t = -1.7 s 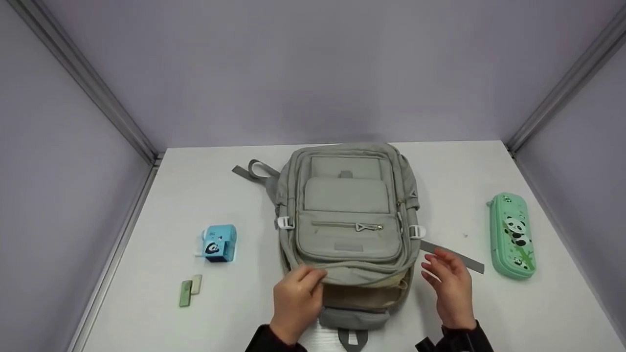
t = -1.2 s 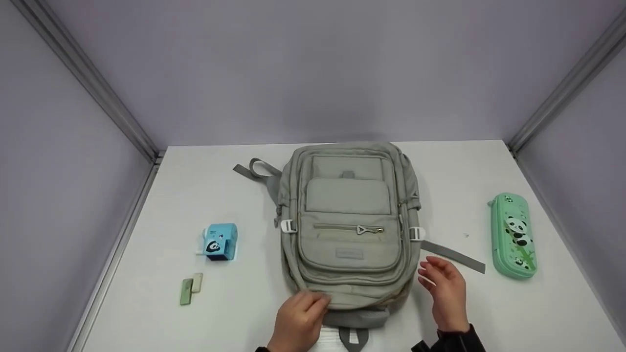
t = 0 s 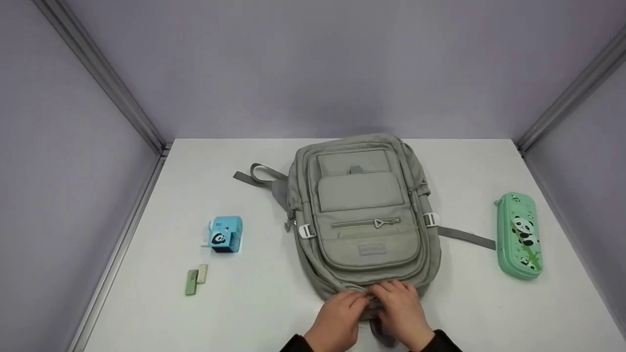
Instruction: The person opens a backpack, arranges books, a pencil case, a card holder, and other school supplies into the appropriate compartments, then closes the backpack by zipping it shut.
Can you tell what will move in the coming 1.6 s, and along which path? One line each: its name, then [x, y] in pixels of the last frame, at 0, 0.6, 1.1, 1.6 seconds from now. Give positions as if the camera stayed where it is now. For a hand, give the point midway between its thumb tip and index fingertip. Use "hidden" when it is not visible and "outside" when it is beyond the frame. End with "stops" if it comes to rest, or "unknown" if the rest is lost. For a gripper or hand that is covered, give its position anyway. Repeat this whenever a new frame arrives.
left hand: [363, 303] [299, 238] [292, 229] [295, 244]
right hand: [372, 298] [386, 296] stops

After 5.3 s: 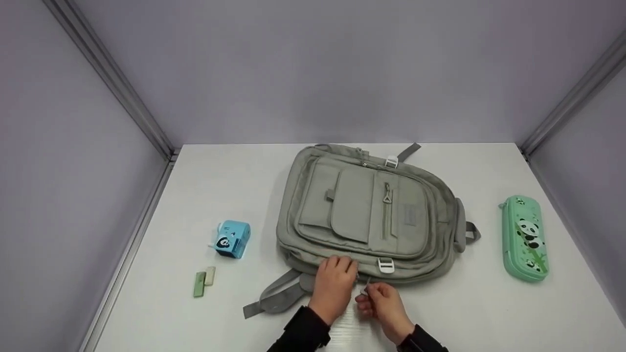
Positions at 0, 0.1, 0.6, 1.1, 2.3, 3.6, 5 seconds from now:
gray backpack: [368, 212] [368, 213] [368, 213] [367, 215] [360, 216] [356, 219] [351, 224]
left hand: [354, 264] [354, 264] [351, 266] [341, 267] [370, 276] [397, 299] [306, 271]
right hand: [366, 285] [367, 285] [386, 286] [403, 287] [446, 274] [438, 266] [447, 275]

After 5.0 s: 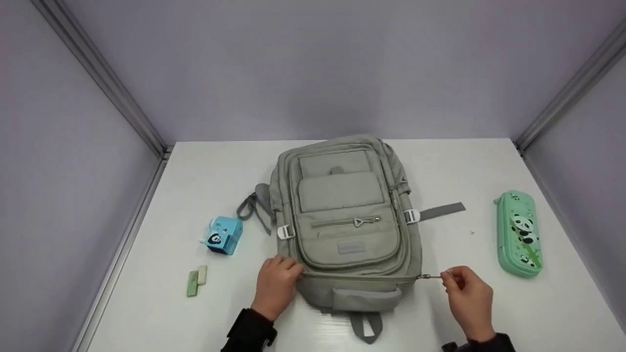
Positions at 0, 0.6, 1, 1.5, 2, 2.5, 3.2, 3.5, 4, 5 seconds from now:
left hand: [300, 270] [367, 285] [379, 286] [368, 295] [357, 305] [353, 310] [323, 299] [327, 297] [355, 301] [361, 304]
right hand: [442, 272] [390, 290] [403, 280] [407, 263] [412, 230] [416, 216] [420, 226] [424, 227] [418, 225] [405, 203]

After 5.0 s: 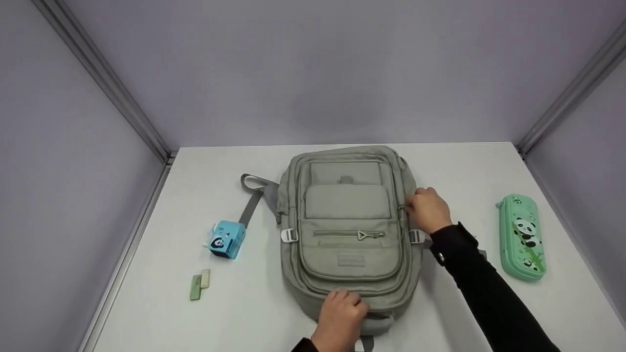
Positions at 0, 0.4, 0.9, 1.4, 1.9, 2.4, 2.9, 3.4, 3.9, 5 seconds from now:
left hand: [363, 308] [362, 295] [362, 292] [361, 291] [363, 297] [386, 299] [413, 298] [401, 301] [369, 292] [323, 280]
right hand: [407, 207] [412, 221] [419, 263] [401, 295] [389, 292] [409, 278] [408, 255] [399, 274] [400, 270] [372, 289]

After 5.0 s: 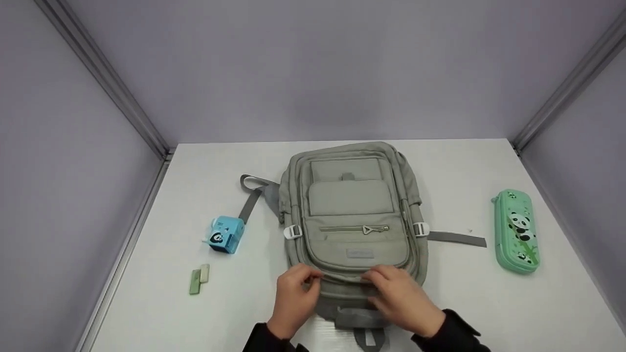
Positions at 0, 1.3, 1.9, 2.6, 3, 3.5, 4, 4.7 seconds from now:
left hand: [322, 273] [295, 211] [292, 193] [340, 251] [336, 238] [329, 220] [294, 217] [228, 227]
right hand: [370, 282] [360, 282] [359, 281] [364, 252] [391, 251] [407, 219] [405, 212] [404, 210]

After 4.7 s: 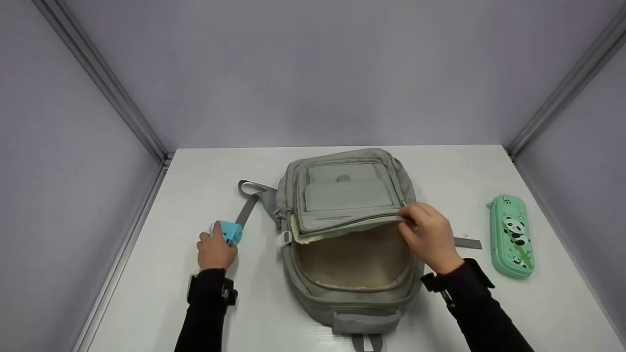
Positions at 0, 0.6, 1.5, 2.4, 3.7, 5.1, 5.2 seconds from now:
blue pencil sharpener: [224, 237] [265, 267] hidden hidden [344, 237] stops
green panda pencil case: [512, 237] [512, 237] [512, 237] [512, 237] [513, 235] [394, 240] [389, 236]
left hand: [227, 233] [262, 265] [337, 234] [338, 245] [333, 229] [335, 207] [335, 207]
right hand: [401, 216] [402, 213] [403, 212] [406, 233] [511, 246] [405, 249] [398, 240]

